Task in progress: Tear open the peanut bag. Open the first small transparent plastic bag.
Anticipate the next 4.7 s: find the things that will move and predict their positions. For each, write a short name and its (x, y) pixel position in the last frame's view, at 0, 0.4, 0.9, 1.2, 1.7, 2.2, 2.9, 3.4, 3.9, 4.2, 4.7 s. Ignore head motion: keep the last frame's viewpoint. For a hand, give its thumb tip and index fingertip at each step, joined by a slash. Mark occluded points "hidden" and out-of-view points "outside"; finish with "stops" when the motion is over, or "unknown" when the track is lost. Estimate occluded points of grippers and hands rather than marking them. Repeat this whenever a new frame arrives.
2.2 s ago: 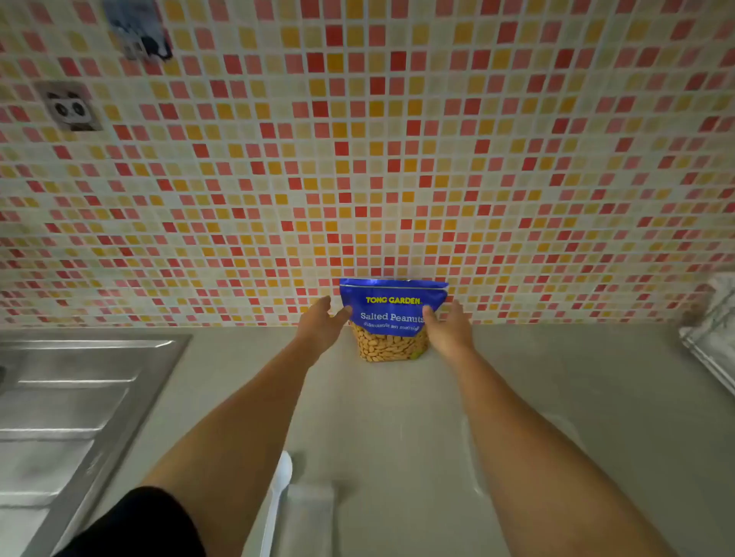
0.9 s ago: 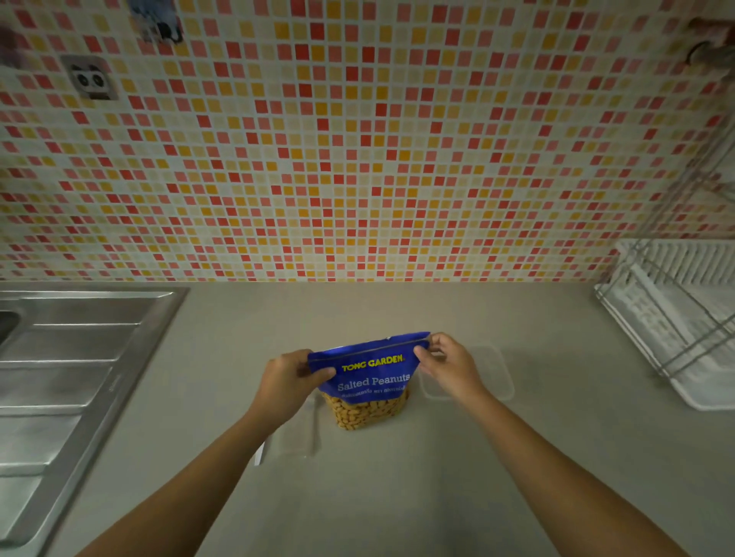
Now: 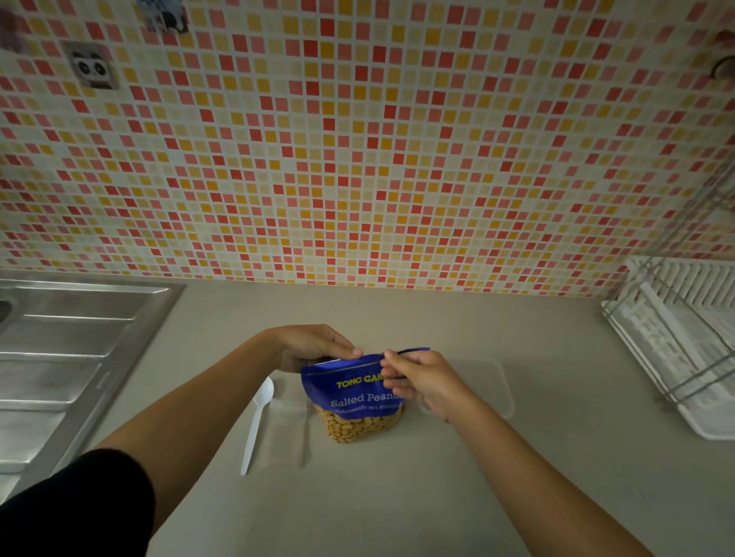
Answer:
blue salted peanut pouch: (359, 399) (361, 398) (360, 401) (359, 399) (360, 390) (365, 387) (359, 385) stops
small transparent zip bag: (284, 434) (284, 434) (284, 434) (284, 434) (284, 434) (284, 434) (284, 434) (284, 434) (284, 434) (286, 433) (310, 438)
left hand: (364, 353)/(364, 369) (364, 355)/(367, 369) (369, 354)/(370, 363) (367, 354)/(364, 355) (360, 332)/(356, 328) (336, 361)/(339, 338) (317, 353)/(319, 350) (279, 405)/(282, 386) (277, 398)/(279, 393) (276, 403)/(278, 403) (303, 439)/(304, 440)
right hand: (384, 350)/(380, 362) (381, 356)/(382, 362) (374, 353)/(377, 367) (380, 366)/(379, 375) (381, 396)/(383, 412) (428, 372)/(423, 338) (400, 369)/(403, 369) (378, 456)/(397, 430) (368, 485)/(393, 458) (366, 479)/(394, 448) (382, 469)/(389, 447)

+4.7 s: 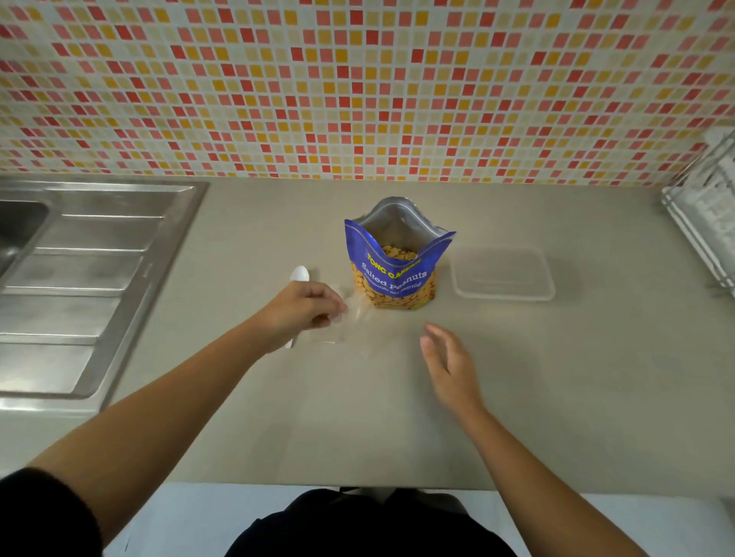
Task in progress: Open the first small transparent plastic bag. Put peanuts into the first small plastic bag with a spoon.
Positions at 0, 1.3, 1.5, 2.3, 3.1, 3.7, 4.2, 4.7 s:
white plastic spoon: (299, 281) (299, 281) (299, 281) (299, 281) (299, 281) (290, 309) (312, 180) (393, 233)
small transparent zip bag: (350, 312) (397, 336) (401, 333) (398, 336) (411, 322) (413, 321) (418, 308) (429, 298)
left hand: (344, 311)/(345, 310) (359, 335)/(367, 320) (358, 333)/(363, 314) (367, 329)/(373, 329) (314, 293)/(318, 303) (290, 318)/(281, 327) (297, 152)/(300, 156) (394, 209)/(384, 218)
right hand: (420, 340)/(425, 324) (431, 331)/(445, 303) (427, 337)/(439, 314) (390, 367)/(401, 303) (390, 340)/(403, 301) (391, 338)/(404, 300) (393, 330)/(410, 295) (402, 318)/(418, 288)

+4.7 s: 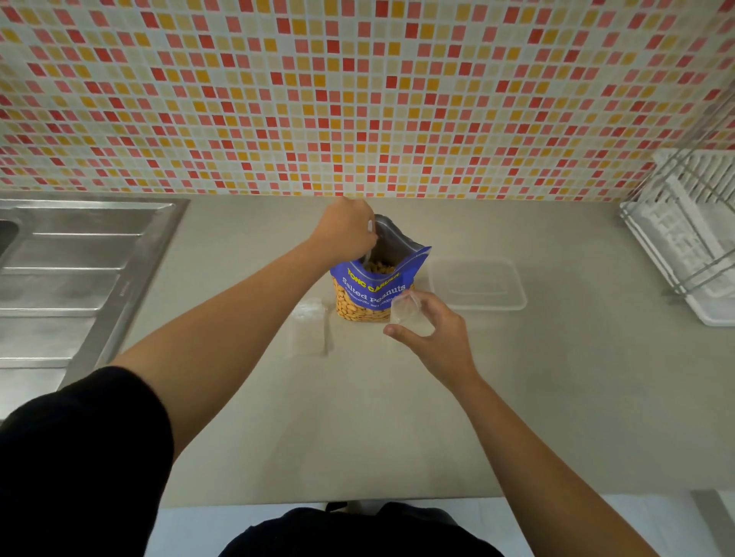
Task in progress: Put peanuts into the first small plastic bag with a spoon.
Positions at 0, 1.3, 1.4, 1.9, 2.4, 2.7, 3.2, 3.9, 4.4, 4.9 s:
white plastic spoon: (369, 250) (336, 224) (333, 213) (355, 183) (352, 228) (373, 257) (362, 238) (339, 191) (359, 139) (355, 241)
small transparent zip bag: (408, 310) (409, 261) (404, 257) (398, 245) (417, 251) (420, 256) (423, 254) (407, 245) (406, 237) (438, 247)
left hand: (373, 226)/(363, 234) (311, 201)/(313, 206) (306, 191)/(309, 195) (348, 144)/(348, 152) (345, 191)/(345, 201) (370, 232)/(365, 247) (352, 211)/(349, 220) (307, 155)/(311, 161) (352, 79)/(351, 90) (365, 229)/(351, 213)
right hand: (382, 330)/(397, 301) (381, 266)/(409, 240) (379, 263)/(406, 238) (367, 241)/(397, 222) (392, 243)/(416, 229) (399, 254)/(416, 237) (402, 250)/(419, 234) (378, 242)/(413, 222) (377, 230)/(410, 215) (416, 226)/(445, 221)

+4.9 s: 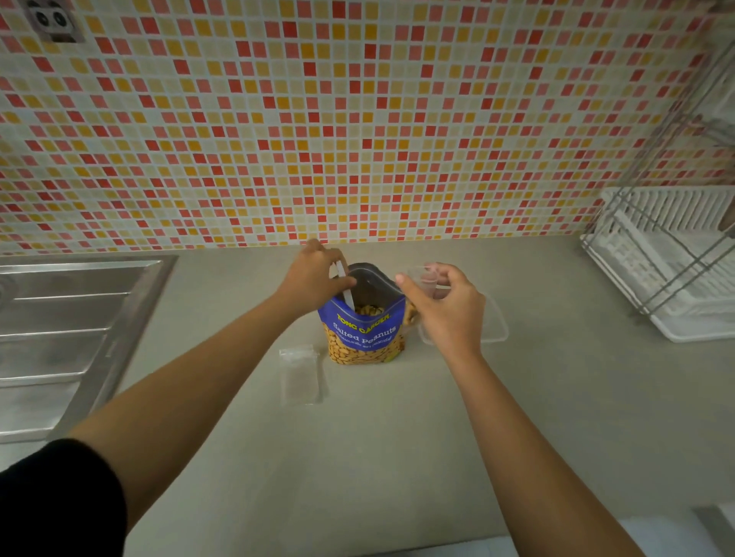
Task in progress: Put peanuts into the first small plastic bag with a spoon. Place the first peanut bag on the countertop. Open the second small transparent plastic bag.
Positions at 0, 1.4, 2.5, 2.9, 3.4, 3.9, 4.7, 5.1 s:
small transparent zip bag: (423, 289) (517, 387) stops
small transparent zip bag: (301, 376) (301, 376) (301, 376) (300, 375) (296, 375) (310, 371) (376, 387) (378, 385)
left hand: (353, 276)/(339, 261) (511, 400)/(514, 413) (288, 379)/(275, 387) (288, 378)/(283, 379) (277, 378)/(282, 391) (299, 369)/(295, 373) (348, 372)/(359, 370) (364, 379)/(370, 372)
right hand: (401, 272)/(426, 265) (521, 367)/(521, 366) (347, 408)/(353, 396) (346, 414)/(358, 393) (354, 397)/(364, 375) (354, 392)/(362, 377) (394, 388)/(405, 346) (393, 383)/(401, 343)

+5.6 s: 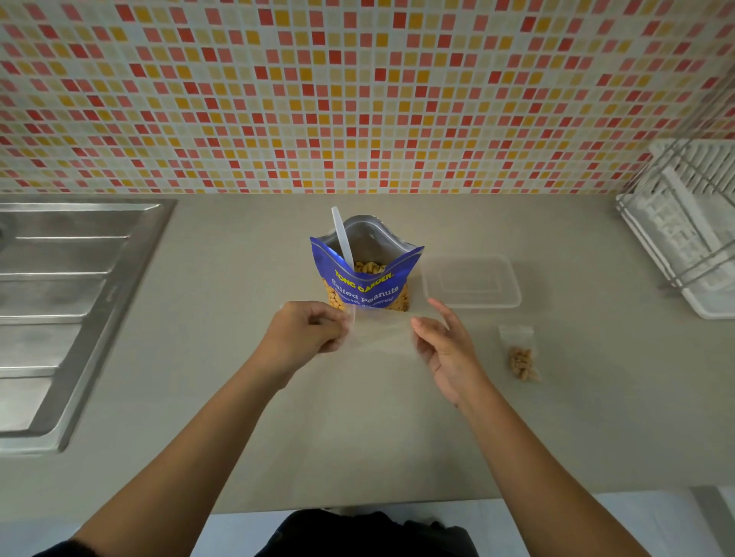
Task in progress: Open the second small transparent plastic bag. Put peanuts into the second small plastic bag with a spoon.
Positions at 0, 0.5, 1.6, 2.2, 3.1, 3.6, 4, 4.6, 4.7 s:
white plastic spoon: (342, 238) hidden (350, 248) (369, 249) (326, 215) (348, 163) (314, 129) (376, 248) (383, 249)
small transparent zip bag: (380, 330) (397, 252) (434, 235) (437, 236) (404, 244) (394, 226) (401, 231) (444, 239) (445, 243)
left hand: (342, 324)/(346, 322) (361, 242)/(368, 246) (362, 223)/(352, 223) (362, 213)/(356, 232) (289, 179)/(295, 191) (337, 102)/(338, 122) (308, 82)/(308, 101) (364, 209)/(365, 232) (362, 210)/(365, 228)
right hand: (420, 316)/(435, 295) (378, 287)/(399, 205) (409, 235)/(436, 195) (414, 236)/(442, 199) (372, 251)/(400, 210) (359, 224)/(389, 194) (374, 218)/(407, 187) (415, 223)/(449, 192) (419, 225)/(453, 195)

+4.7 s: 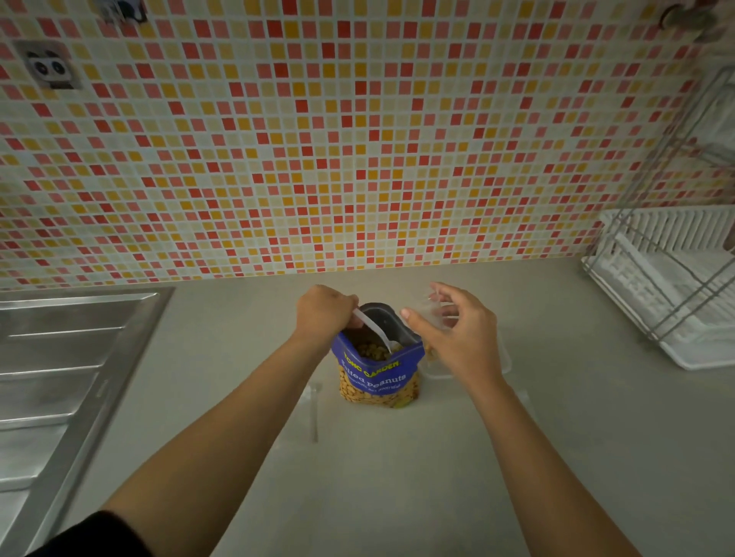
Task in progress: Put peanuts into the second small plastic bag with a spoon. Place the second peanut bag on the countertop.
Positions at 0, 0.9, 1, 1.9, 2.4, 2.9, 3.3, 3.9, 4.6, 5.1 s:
white plastic spoon: (374, 328) (344, 273) (359, 268) (368, 337) (341, 327) (350, 329) stops
small transparent zip bag: (431, 322) (411, 328) (405, 325) (427, 329) (425, 336) (437, 332) (451, 331) (483, 420) (501, 421) (512, 423)
left hand: (353, 294)/(356, 310) (309, 239)/(315, 247) (327, 223)/(330, 236) (371, 309)/(363, 315) (341, 302)/(330, 311) (335, 298)/(330, 286) (440, 367)/(436, 355) (474, 440)/(485, 443) (383, 426)/(378, 444) (305, 418)/(290, 424)
right hand: (406, 309)/(433, 278) (379, 331)/(410, 297) (376, 323)/(408, 292) (399, 308)/(431, 283) (402, 311)/(432, 288) (418, 302)/(444, 286) (440, 305)/(458, 295) (489, 391)/(490, 390) (443, 398)/(441, 398) (360, 467)/(378, 440)

